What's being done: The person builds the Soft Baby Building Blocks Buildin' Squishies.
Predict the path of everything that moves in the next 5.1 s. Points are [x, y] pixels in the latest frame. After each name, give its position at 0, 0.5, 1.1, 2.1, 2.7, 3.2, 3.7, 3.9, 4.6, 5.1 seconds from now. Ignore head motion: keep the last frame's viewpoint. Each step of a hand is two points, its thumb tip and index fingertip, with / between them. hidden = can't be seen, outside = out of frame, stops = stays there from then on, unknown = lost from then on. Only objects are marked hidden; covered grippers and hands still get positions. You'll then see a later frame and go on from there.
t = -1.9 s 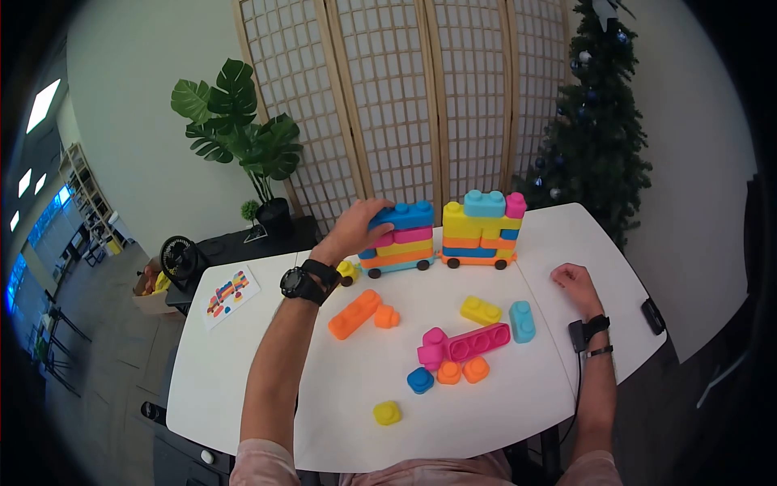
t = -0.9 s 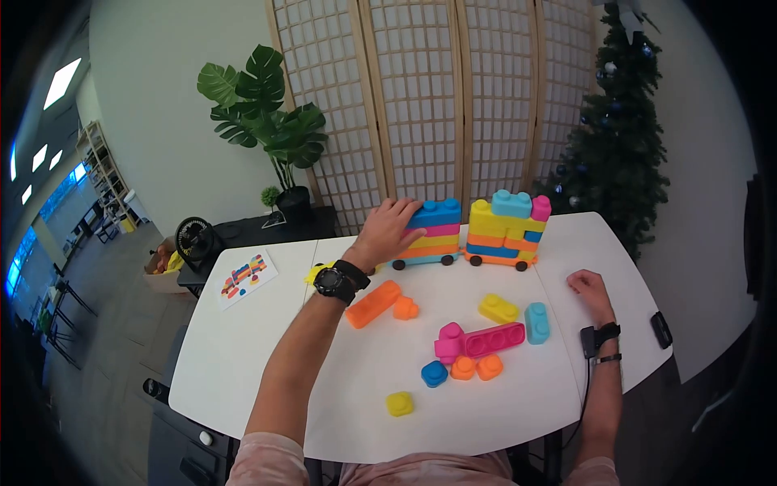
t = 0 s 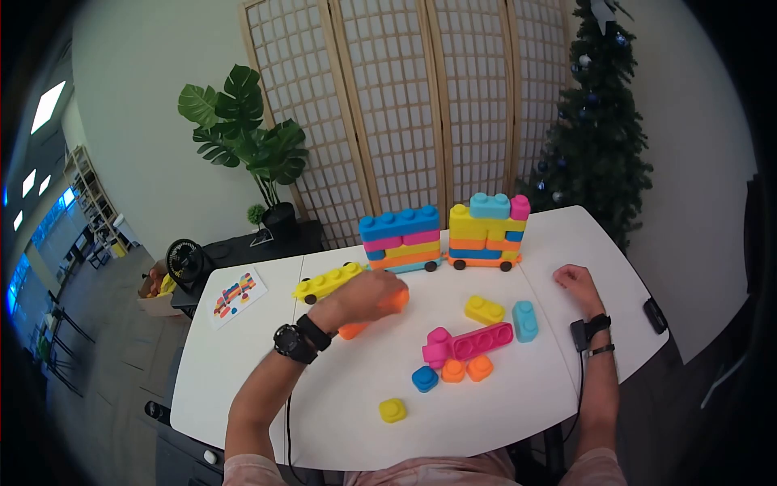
small orange block: [397, 298] [365, 213] stops
long pink three-stud block: [482, 341] [482, 341] [482, 341] [482, 341] [489, 335] [421, 307] [362, 274] [332, 263] [340, 271] [334, 271]
left hand: [394, 307]/[404, 284] [371, 215]/[366, 200] [373, 222]/[367, 207] [435, 345]/[438, 319] [481, 342]/[478, 322] [415, 317]/[419, 292] [352, 283]/[362, 262] [324, 270]/[332, 253] [332, 274]/[340, 259] [400, 313]/[403, 288]

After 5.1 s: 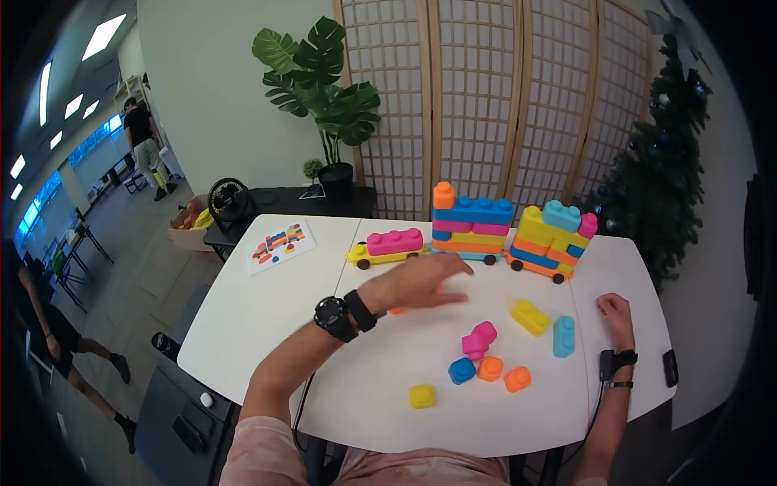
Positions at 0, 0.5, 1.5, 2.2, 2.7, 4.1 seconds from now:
small pink block: [474, 346] [456, 335] [354, 236] [357, 243] [359, 245] [362, 247]
light blue two-stud block: [563, 337] [563, 337] [563, 337] [563, 337] [563, 337] [557, 313]
left hand: [461, 299]/[468, 274] [453, 355]/[465, 334] [355, 243]/[357, 224] [360, 248]/[361, 234] [362, 252]/[365, 233] [542, 325]/[562, 299]

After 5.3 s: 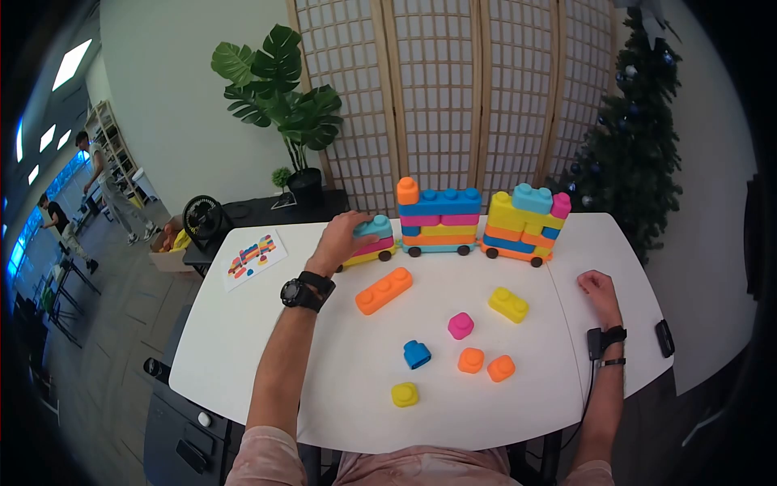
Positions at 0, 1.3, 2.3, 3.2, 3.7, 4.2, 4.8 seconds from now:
small yellow block: [404, 394] [391, 335] [343, 236] [348, 235] [348, 235] hidden hidden
small orange block: [471, 360] [471, 360] [471, 360] [470, 360] [410, 243] [380, 212] [377, 217]
left hand: [375, 237]/[371, 216] [389, 347]/[400, 320] [348, 244]/[349, 226] [466, 368]/[478, 340] [415, 256]/[418, 231] [384, 216]/[386, 200] [383, 223]/[382, 209]

